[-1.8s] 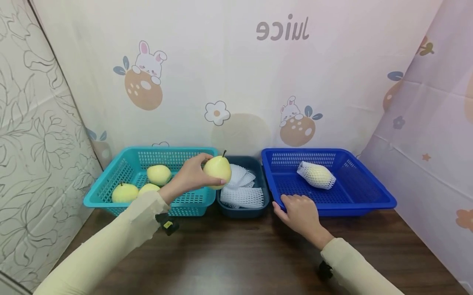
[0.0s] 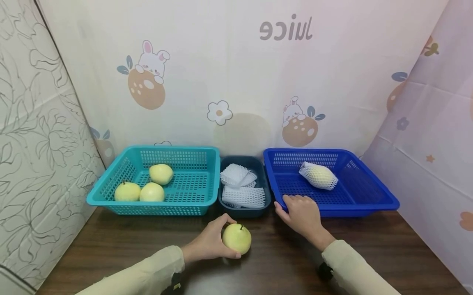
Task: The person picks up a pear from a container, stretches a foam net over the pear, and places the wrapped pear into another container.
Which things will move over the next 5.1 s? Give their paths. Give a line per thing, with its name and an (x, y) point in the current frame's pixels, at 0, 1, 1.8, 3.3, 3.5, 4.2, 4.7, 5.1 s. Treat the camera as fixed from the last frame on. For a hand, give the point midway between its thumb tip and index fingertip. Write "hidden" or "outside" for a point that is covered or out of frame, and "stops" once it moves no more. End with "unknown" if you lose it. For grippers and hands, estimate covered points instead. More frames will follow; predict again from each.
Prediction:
white foam net sleeve: (235, 175) (235, 175) (235, 175) (240, 166) (241, 159) (255, 165) (263, 186) (276, 200)
right hand: (290, 208) (287, 200) (247, 172) (254, 159) (258, 155) (276, 158) (288, 178) (300, 193)

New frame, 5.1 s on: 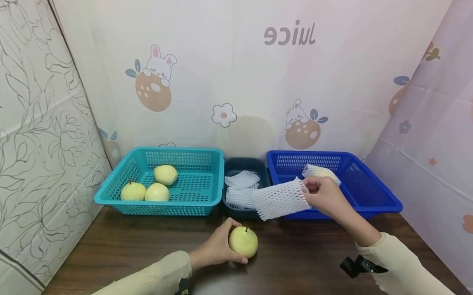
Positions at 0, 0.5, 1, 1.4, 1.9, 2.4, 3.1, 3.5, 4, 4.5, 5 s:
white foam net sleeve: (281, 199) (286, 208) (282, 205) (272, 200) (265, 201) (253, 195) (253, 194) (246, 194) (247, 200) (246, 224) (245, 230)
left hand: (252, 245) (252, 244) (254, 223) (248, 202) (250, 198) (243, 189) (249, 186) (246, 188) (243, 188) (243, 211) (240, 218)
right hand: (304, 193) (310, 203) (305, 201) (296, 195) (287, 197) (276, 187) (254, 190) (263, 190) (265, 192) (264, 215) (265, 222)

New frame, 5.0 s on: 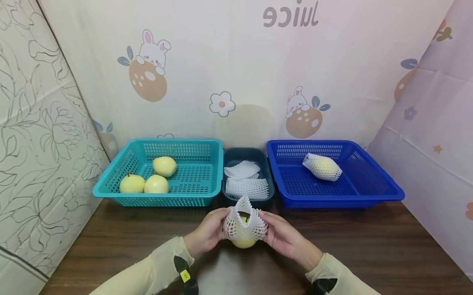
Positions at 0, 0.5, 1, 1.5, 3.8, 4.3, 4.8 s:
yellow pear: (244, 233) (244, 232) (242, 233) (241, 225) hidden (243, 209) (246, 210)
white foam net sleeve: (245, 222) (245, 230) (244, 233) (242, 225) hidden (243, 209) (246, 210)
left hand: (240, 210) (239, 217) (238, 222) (237, 212) unknown
right hand: (265, 214) (263, 223) (264, 227) (261, 218) (262, 192) (248, 206) (250, 207)

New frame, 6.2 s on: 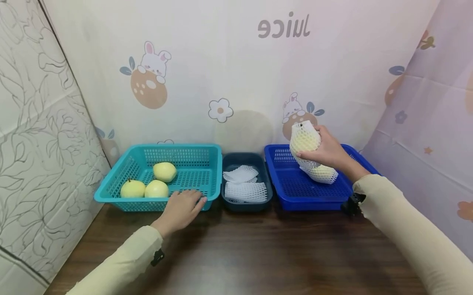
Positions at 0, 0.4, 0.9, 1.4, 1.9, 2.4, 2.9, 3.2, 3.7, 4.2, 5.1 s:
yellow pear: (305, 143) (295, 144) (290, 159) (287, 166) (286, 172) (294, 175) stops
white foam net sleeve: (305, 145) (295, 144) (290, 159) (287, 166) (286, 172) (294, 175) stops
left hand: (211, 201) (210, 203) (210, 204) (210, 203) (211, 203) (211, 203) (211, 204) (211, 203) (211, 203) (211, 203) (200, 174)
right hand: (312, 140) (302, 143) (298, 160) (295, 168) (292, 170) (294, 164) (295, 167) (294, 179) (289, 202) stops

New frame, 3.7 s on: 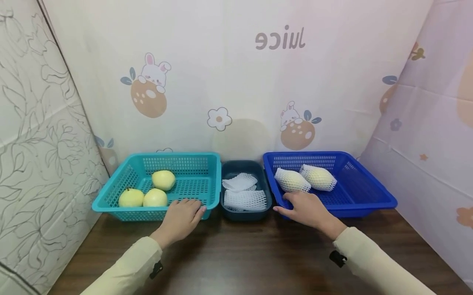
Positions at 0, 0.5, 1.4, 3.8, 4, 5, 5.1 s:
yellow pear: (163, 180) (163, 180) (163, 180) hidden (164, 169) (196, 163) (202, 168)
left hand: (210, 210) (210, 210) (199, 182) unknown

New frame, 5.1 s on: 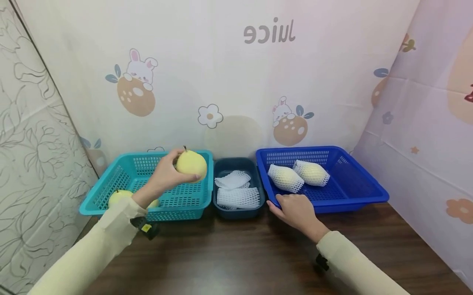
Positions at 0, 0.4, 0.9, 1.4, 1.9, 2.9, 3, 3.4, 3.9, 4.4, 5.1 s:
yellow pear: (191, 166) (212, 205) (235, 245) (238, 248) stops
left hand: (200, 164) (222, 205) (246, 246) (248, 251) stops
right hand: (283, 207) (283, 206) (283, 206) (283, 206) (283, 206) (280, 187) (277, 180) (254, 171) (234, 182) (231, 187) (239, 175)

